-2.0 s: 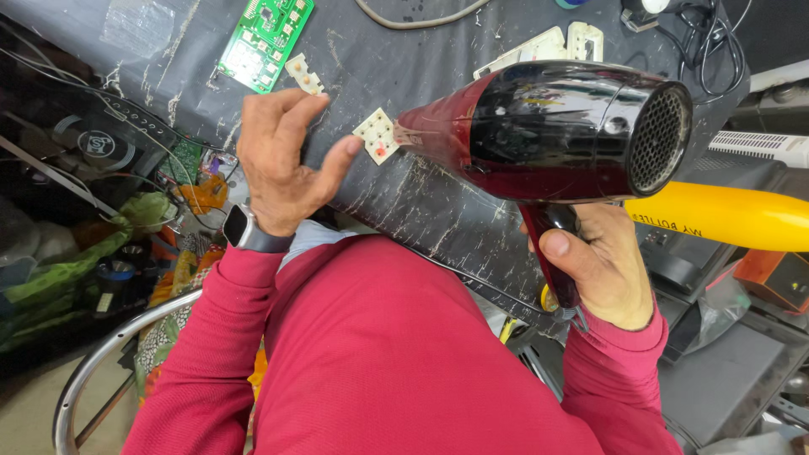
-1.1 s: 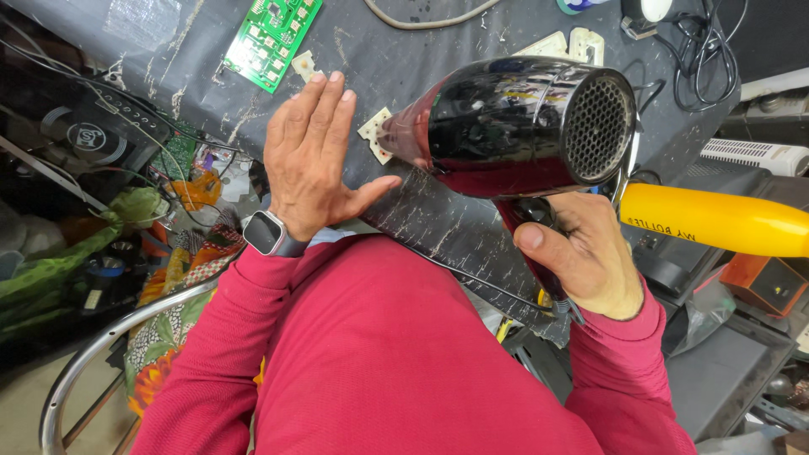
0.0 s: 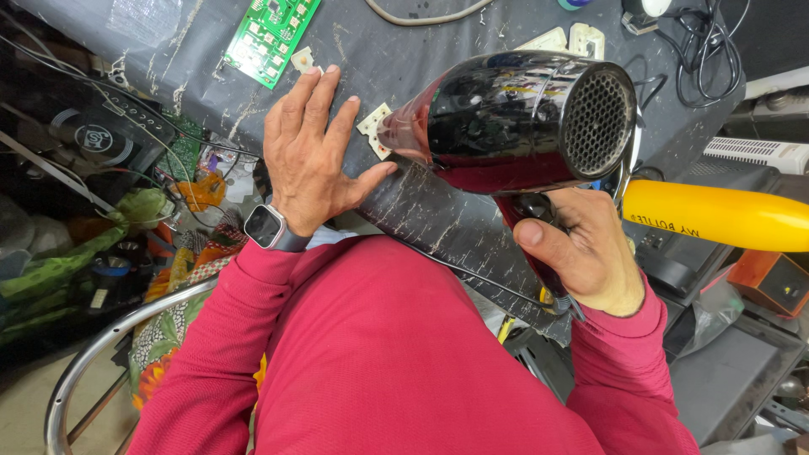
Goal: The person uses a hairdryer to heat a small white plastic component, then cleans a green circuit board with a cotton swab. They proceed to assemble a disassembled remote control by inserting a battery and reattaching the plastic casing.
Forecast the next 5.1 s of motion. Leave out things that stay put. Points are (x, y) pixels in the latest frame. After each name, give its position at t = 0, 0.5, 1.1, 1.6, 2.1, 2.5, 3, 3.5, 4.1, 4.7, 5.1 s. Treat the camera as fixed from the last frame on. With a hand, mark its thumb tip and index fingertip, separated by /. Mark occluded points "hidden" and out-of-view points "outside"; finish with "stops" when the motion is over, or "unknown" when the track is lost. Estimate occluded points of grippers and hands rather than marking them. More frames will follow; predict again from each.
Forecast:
black and maroon hairdryer: (518, 124) (535, 113) (527, 92) (551, 91) (522, 101) (513, 103) (511, 106) (514, 106) (538, 110) (585, 106) (533, 95)
left hand: (385, 164)/(353, 102) (387, 162)/(352, 99) (386, 159)/(358, 103) (387, 158)/(362, 110) (386, 159)/(360, 110) (384, 159)/(357, 107) (385, 161)/(349, 92) (389, 163)/(327, 73) (390, 162)/(340, 74) (387, 133)/(368, 93) (285, 94)/(277, 78)
right hand: (523, 227)/(535, 239) (540, 224)/(541, 233) (532, 202)/(535, 210) (551, 204)/(548, 219) (526, 215)/(547, 223) (520, 218)/(539, 222) (522, 223)/(534, 214) (526, 224)/(538, 217) (540, 228)/(526, 216) (565, 228)/(543, 199) (519, 229)/(505, 206)

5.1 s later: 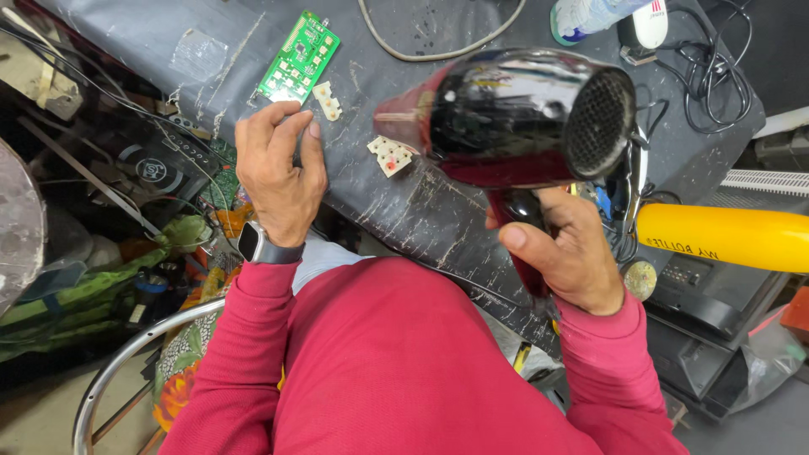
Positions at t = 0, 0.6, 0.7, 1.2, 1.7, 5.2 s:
black and maroon hairdryer: (516, 120) (367, 18) (380, 22) (546, 151) (584, 151) hidden
small white rubber keypad strip: (327, 101) (341, 117) (344, 120) (355, 132) (375, 121) hidden
left hand: (312, 128)/(306, 115) (317, 113)/(313, 103) (315, 113)/(312, 104) (347, 113)/(349, 100) (368, 106)/(371, 91) outside
right hand: (510, 234)/(500, 218) (408, 110)/(414, 129) (420, 117)/(428, 134) (549, 258)/(535, 248) (561, 257)/(545, 228) (92, 67)/outside

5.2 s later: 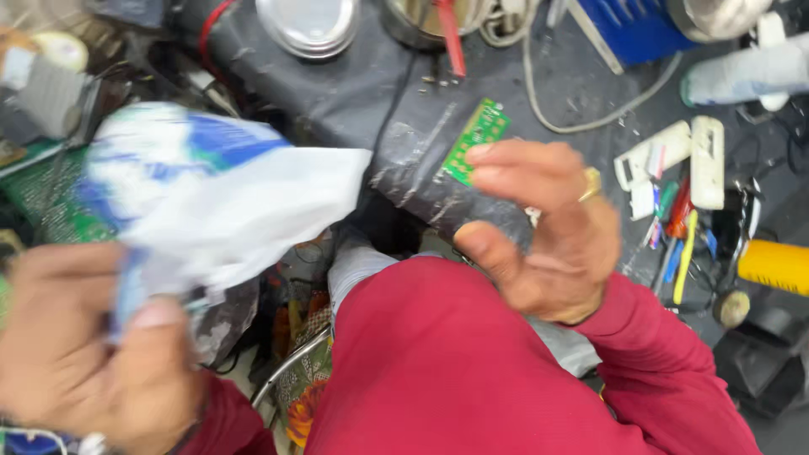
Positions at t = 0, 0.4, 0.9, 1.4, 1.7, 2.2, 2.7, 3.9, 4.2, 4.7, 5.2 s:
blue and white cotton packet: (209, 196) (671, 220) (657, 219) (668, 206) (661, 170) (651, 154) (661, 160) (627, 161) stops
small white cotton wad: hidden hidden hidden hidden hidden (676, 201) (667, 194) (641, 276) (644, 275) (634, 298) (681, 365)
left hand: (275, 259)/(265, 250) (627, 261)/(634, 251) (661, 259)/(649, 252) (614, 227)/(685, 173) (603, 187)/(638, 155) (599, 163)/(633, 127) (604, 177)/(636, 148) (503, 149)/(507, 140) (533, 170)/(539, 167) (622, 300)/(629, 296) (616, 314)/(620, 303)
right hand: (469, 227)/(499, 175) (680, 271)/(711, 276) (658, 239)/(673, 232) (666, 224)/(680, 225) (661, 197)/(671, 205) (687, 202)/(692, 204) (660, 184)/(668, 188) (644, 286)/(629, 249) (650, 280)/(642, 258) (634, 303)/(632, 285) (689, 371)/(677, 358)

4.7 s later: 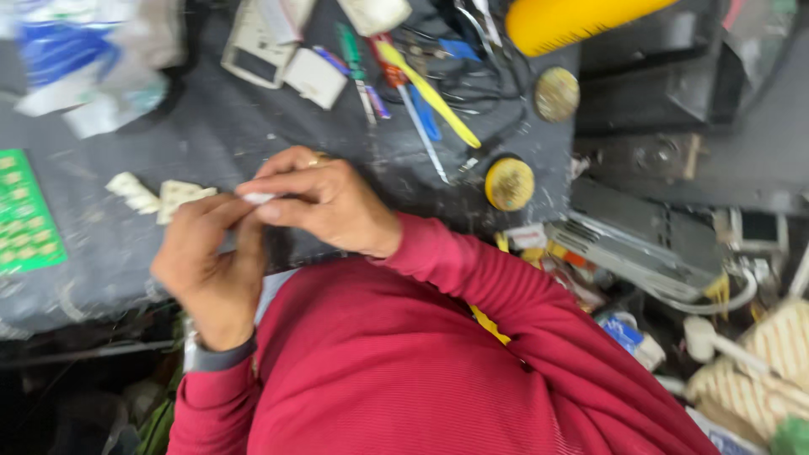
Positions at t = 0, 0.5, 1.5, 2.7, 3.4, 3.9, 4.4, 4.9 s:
small white cotton wad: (258, 198) (381, 198) (567, 166) (557, 163) (541, 174) (565, 177) (606, 183) (381, 160)
left hand: (255, 209)/(243, 207) (274, 220)/(254, 215) (514, 215)/(518, 154) (526, 208)/(530, 143) (522, 210)/(531, 144) (521, 214)/(532, 144) (503, 218)/(520, 138) outside
right hand: (260, 206)/(241, 189) (389, 198)/(376, 193) (568, 168)/(570, 159) (560, 162)/(554, 163) (548, 184)/(547, 175) (575, 178)/(570, 178) (608, 192)/(605, 177) (395, 154)/(387, 160)

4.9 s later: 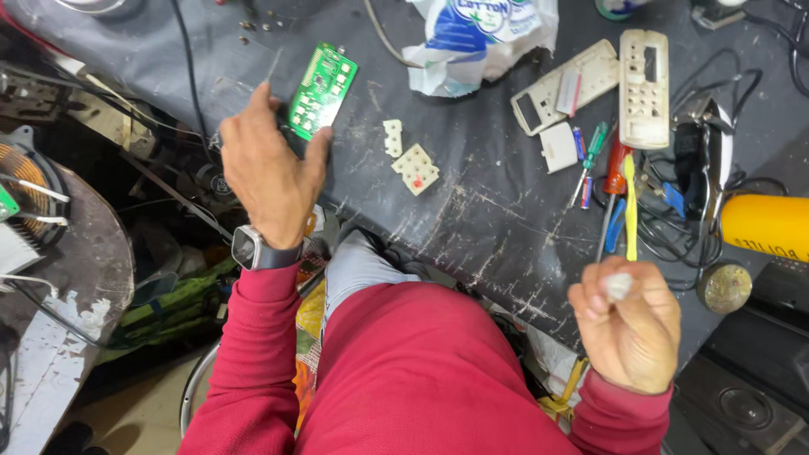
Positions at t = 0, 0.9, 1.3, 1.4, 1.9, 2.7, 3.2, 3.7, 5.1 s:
green circuit board: (321, 92) (484, 172) (510, 185) (504, 188) (518, 176) (508, 168) (512, 167) (505, 166) (485, 160)
small white cotton wad: (617, 286) (518, 171) (501, 187) (514, 177) (574, 144) (507, 177) (508, 166) (501, 159) (492, 130)
left hand: (328, 132)/(277, 84) (463, 192)/(488, 150) (483, 196)/(513, 172) (483, 194)/(512, 171) (492, 182)/(525, 160) (480, 114)/(550, 113) (490, 111)/(548, 96) (473, 103)/(551, 94) (449, 110)/(520, 79)
right hand: (634, 291)/(623, 290) (527, 178)/(537, 171) (526, 188)/(527, 173) (529, 192)/(525, 177) (579, 155)/(588, 157) (506, 194)/(517, 186) (492, 189)/(500, 184) (501, 179)/(510, 175) (492, 142)/(505, 149)

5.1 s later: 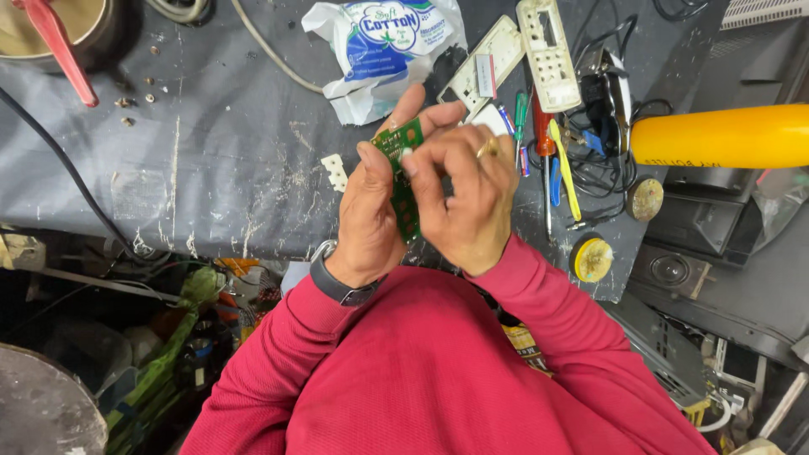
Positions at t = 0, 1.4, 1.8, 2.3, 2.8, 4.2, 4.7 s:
green circuit board: (402, 177) (396, 205) (399, 208) (396, 215) (410, 227) (417, 214) (414, 220)
small white cotton wad: (406, 155) (431, 141) (407, 151) (408, 176) (448, 173) (433, 194) (454, 190)
left hand: (361, 150)/(418, 99) (325, 150)/(432, 145) (342, 156)/(432, 160) (344, 156)/(426, 163) (366, 170)/(442, 159) (360, 153)/(455, 148) (337, 143)/(450, 149)
right hand: (408, 166)/(423, 172) (425, 154)/(434, 151) (406, 169)/(424, 164) (404, 178)/(418, 173) (451, 174)/(461, 175) (423, 207)/(435, 203) (459, 191)/(476, 185)

